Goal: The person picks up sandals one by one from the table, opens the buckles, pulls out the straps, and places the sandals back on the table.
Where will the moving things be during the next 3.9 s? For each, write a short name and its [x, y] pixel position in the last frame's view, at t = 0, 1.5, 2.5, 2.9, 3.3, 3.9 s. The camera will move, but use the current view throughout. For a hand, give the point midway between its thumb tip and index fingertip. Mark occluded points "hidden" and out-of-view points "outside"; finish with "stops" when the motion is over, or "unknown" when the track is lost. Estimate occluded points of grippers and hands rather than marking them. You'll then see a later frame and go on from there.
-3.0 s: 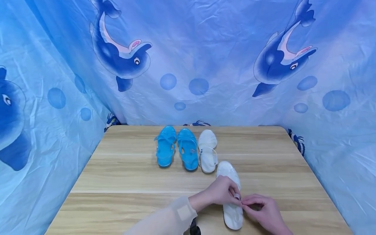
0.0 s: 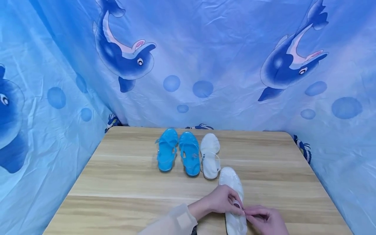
left hand: [241, 214] [241, 214] [241, 213] [241, 213] [239, 212] [245, 206]
right hand: [242, 217] [243, 216] [244, 217] [243, 217] [243, 217] [252, 211]

